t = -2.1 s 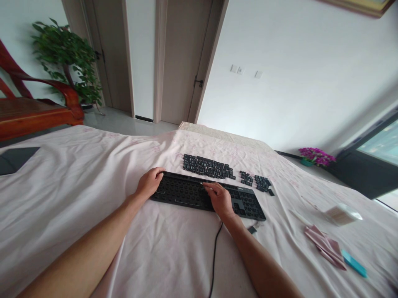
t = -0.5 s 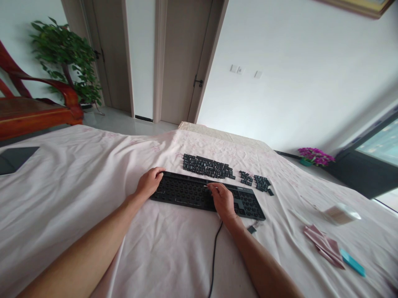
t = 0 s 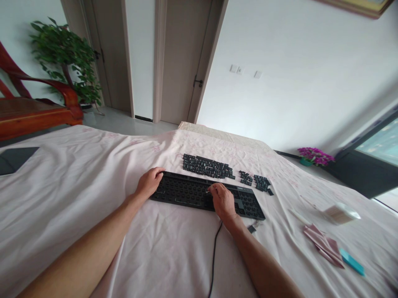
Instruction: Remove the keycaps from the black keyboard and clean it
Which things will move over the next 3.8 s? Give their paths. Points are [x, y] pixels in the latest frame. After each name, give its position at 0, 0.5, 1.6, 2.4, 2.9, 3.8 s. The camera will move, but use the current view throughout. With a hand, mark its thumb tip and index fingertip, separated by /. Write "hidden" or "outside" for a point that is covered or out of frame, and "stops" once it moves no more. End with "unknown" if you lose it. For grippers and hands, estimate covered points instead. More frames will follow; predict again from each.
white-tipped cotton swab: [209, 191] [210, 193] [215, 196] [207, 186] [208, 181] [194, 179]
right hand: [213, 186]/[209, 192] [216, 186]/[211, 192] [218, 190]/[215, 194] [214, 191]/[206, 187] [213, 183]/[212, 186] [197, 179]/[195, 181]

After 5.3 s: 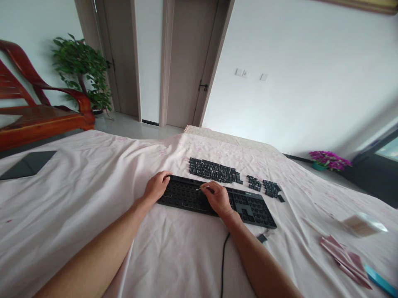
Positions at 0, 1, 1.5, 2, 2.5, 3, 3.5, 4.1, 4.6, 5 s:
white-tipped cotton swab: [200, 189] [199, 194] [200, 199] [197, 192] [195, 188] [192, 189] [194, 196] [193, 195] [188, 183] [187, 187]
right hand: [204, 187]/[202, 189] [203, 191]/[202, 194] [202, 194]/[201, 198] [201, 191]/[197, 191] [201, 189]/[196, 188] [198, 191]/[192, 191] [199, 191]/[197, 196] [200, 193]/[195, 196] [192, 186]/[188, 184] [192, 187]/[189, 189]

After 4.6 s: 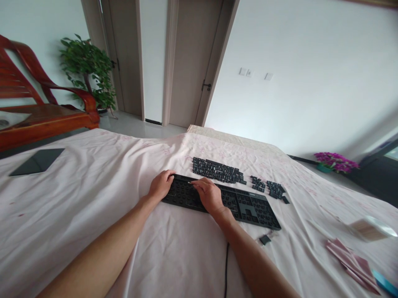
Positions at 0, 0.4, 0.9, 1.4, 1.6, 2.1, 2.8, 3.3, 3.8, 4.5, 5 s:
white-tipped cotton swab: [192, 182] [191, 186] [192, 190] [196, 200] [194, 193] [187, 181] [186, 189] [190, 199] [184, 184] [183, 190] [186, 200]
right hand: [196, 185]/[192, 184] [196, 187]/[193, 188] [197, 190]/[194, 192] [198, 194]/[198, 200] [200, 190]/[196, 194] [192, 184]/[188, 182] [191, 189]/[188, 191] [193, 192]/[193, 197] [188, 187]/[184, 185] [188, 189]/[186, 192] [189, 194]/[189, 199]

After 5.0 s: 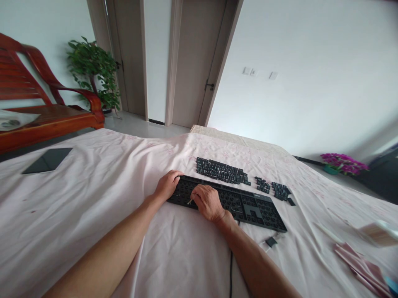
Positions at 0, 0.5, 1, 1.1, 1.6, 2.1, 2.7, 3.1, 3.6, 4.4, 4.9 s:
white-tipped cotton swab: [191, 200] [185, 187] [181, 181] [182, 182] [182, 187] [186, 199] [180, 180] [176, 183] [174, 188] [172, 200] [190, 205]
right hand: [193, 194]/[193, 199] [191, 192]/[185, 190] [183, 183]/[180, 183] [183, 184]/[180, 183] [186, 186]/[184, 189] [188, 191]/[187, 197] [183, 182]/[179, 179] [180, 184]/[176, 184] [178, 188]/[173, 189] [177, 198]/[173, 202] [195, 201]/[192, 205]

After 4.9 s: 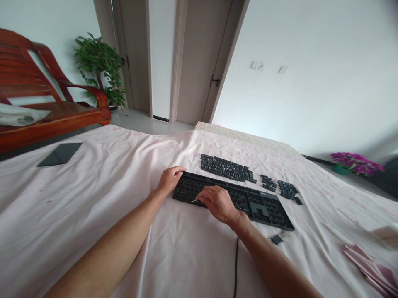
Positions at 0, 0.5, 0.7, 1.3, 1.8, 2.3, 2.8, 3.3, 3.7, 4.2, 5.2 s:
white-tipped cotton swab: [195, 200] [200, 202] [199, 200] [200, 180] [204, 180] [203, 184] [222, 188] [231, 190] [213, 192] [228, 195] [243, 199]
right hand: [200, 197]/[197, 201] [205, 199]/[201, 203] [205, 197]/[201, 201] [205, 180]/[201, 179] [210, 180]/[206, 181] [207, 183]/[204, 184] [228, 186]/[225, 188] [236, 187]/[234, 190] [221, 190]/[216, 191] [234, 191]/[231, 194] [251, 194]/[249, 197]

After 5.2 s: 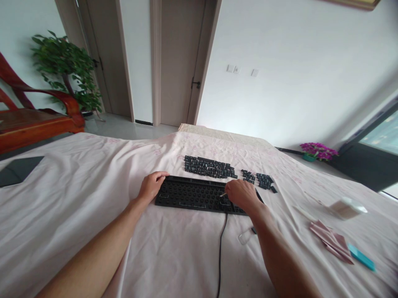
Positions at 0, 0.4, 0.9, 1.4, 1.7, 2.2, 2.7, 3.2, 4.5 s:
white-tipped cotton swab: [224, 195] [211, 193] [214, 198] [209, 196] [197, 202] [222, 203] [205, 200] [209, 202] [216, 208]
right hand: [230, 189]/[229, 192] [219, 190]/[215, 193] [222, 194]/[220, 197] [216, 192]/[213, 195] [207, 199]/[203, 202] [229, 199]/[226, 202] [213, 197]/[210, 200] [219, 200]/[215, 203] [223, 204]/[219, 207]

